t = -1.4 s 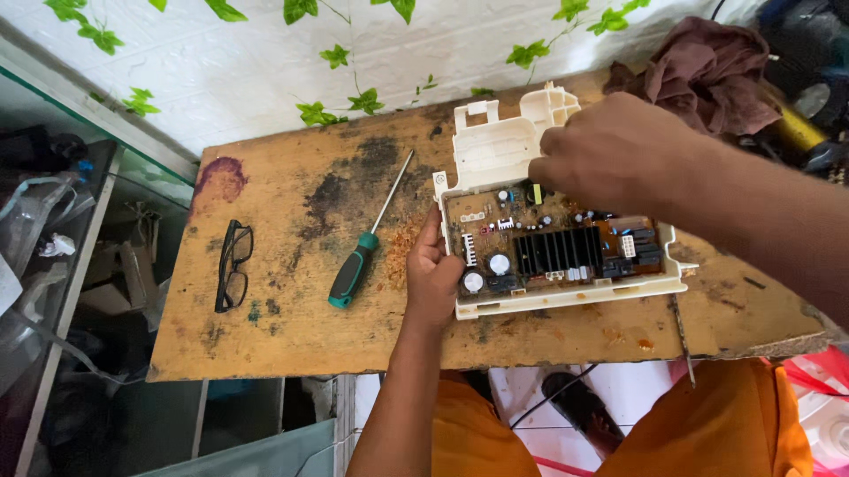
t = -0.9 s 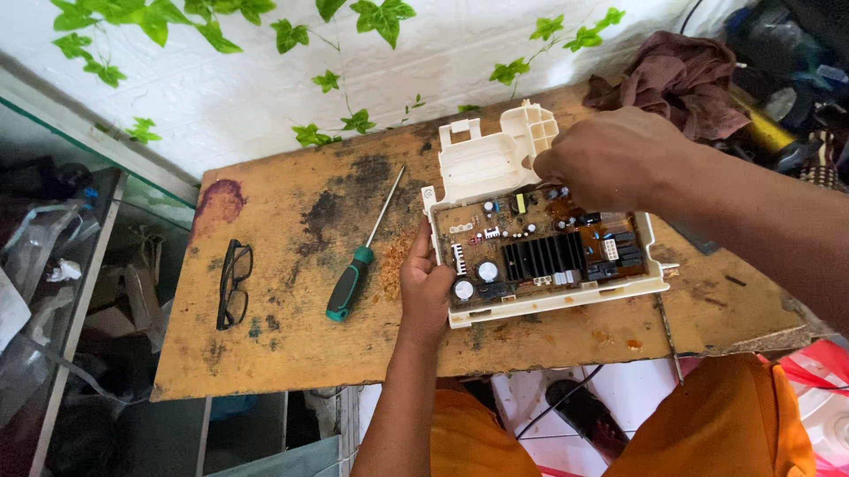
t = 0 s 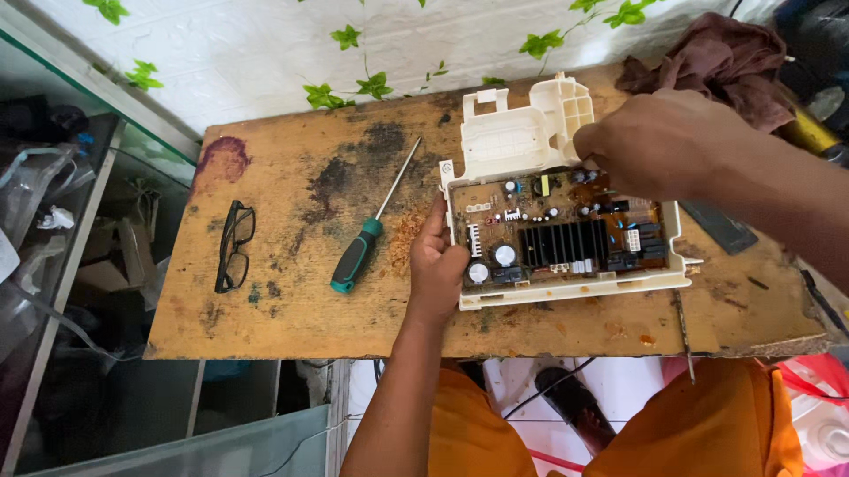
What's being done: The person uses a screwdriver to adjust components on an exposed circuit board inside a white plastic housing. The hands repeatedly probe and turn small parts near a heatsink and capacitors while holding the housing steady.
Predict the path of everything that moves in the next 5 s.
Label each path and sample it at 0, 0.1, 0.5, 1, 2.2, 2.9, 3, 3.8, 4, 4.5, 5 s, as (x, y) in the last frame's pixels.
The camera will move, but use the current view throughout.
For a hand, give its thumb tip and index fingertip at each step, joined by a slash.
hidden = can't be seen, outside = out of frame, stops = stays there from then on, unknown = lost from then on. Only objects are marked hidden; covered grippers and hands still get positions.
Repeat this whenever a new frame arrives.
right hand: (608, 162)/(598, 163) (613, 158)/(600, 164) (636, 164)/(605, 158) (599, 180)/(599, 173) (581, 155)/(578, 168) (559, 184)/(562, 177) (592, 179)/(592, 176) (559, 207)/(571, 207) (553, 189)/(587, 213) (551, 207)/(575, 217) (587, 215)/(567, 227)

